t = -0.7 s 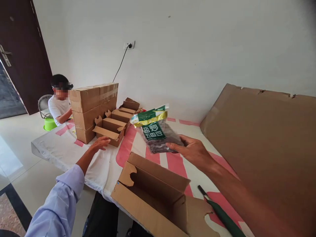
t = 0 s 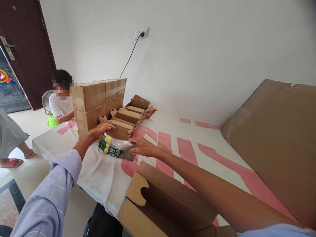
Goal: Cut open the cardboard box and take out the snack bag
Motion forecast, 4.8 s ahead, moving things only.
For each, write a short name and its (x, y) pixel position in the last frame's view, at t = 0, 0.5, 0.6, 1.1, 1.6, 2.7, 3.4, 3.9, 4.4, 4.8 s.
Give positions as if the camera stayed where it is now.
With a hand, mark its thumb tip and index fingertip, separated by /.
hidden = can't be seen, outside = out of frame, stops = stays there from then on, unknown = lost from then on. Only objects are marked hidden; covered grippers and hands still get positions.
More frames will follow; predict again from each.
green and yellow snack bag: (118, 147) (112, 144) (111, 145) (112, 144) (111, 143) (112, 140) (111, 142) (111, 142) (109, 144) (108, 142)
open cardboard box: (165, 207) (165, 207) (165, 207) (165, 207) (165, 207) (165, 207) (165, 207) (165, 207) (170, 205) (147, 191)
left hand: (112, 129)/(115, 129) (111, 151)/(106, 146) (114, 153)/(108, 147) (114, 149)/(108, 143) (117, 152)/(111, 145) (118, 149)/(110, 138) (110, 151)/(110, 143) (111, 150)/(110, 139) (107, 153)/(109, 144) (117, 170)/(115, 157)
right hand: (131, 151)/(129, 149) (117, 147)/(118, 146) (118, 147)/(118, 147) (118, 145)/(118, 143) (120, 142)/(118, 139) (124, 142)/(121, 136) (199, 204)/(195, 189) unknown

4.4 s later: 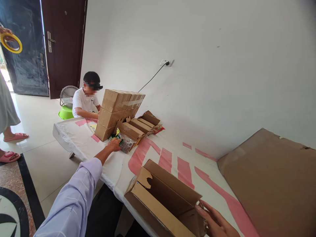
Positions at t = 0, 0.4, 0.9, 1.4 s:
open cardboard box: (167, 201) (151, 186) (146, 182) (147, 178)
left hand: (119, 149)/(122, 142) (133, 160)/(130, 151) (133, 171)/(133, 156) (128, 157)/(129, 161)
right hand: (196, 201)/(197, 199) (181, 186)/(178, 183) (191, 197)/(181, 191) (187, 214)/(178, 202)

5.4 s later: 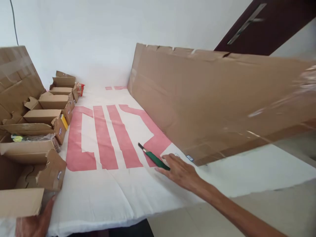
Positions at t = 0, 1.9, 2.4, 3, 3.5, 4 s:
open cardboard box: (27, 178) hidden hidden (39, 177) (30, 168) (33, 157)
green utility knife: (155, 159) (81, 97) (81, 96) (101, 123) (111, 138) (111, 138)
right hand: (157, 163)/(160, 160) (76, 95)/(77, 97) (77, 96)/(78, 98) (103, 127)/(102, 127) (116, 146)/(115, 140) (116, 146)/(114, 140)

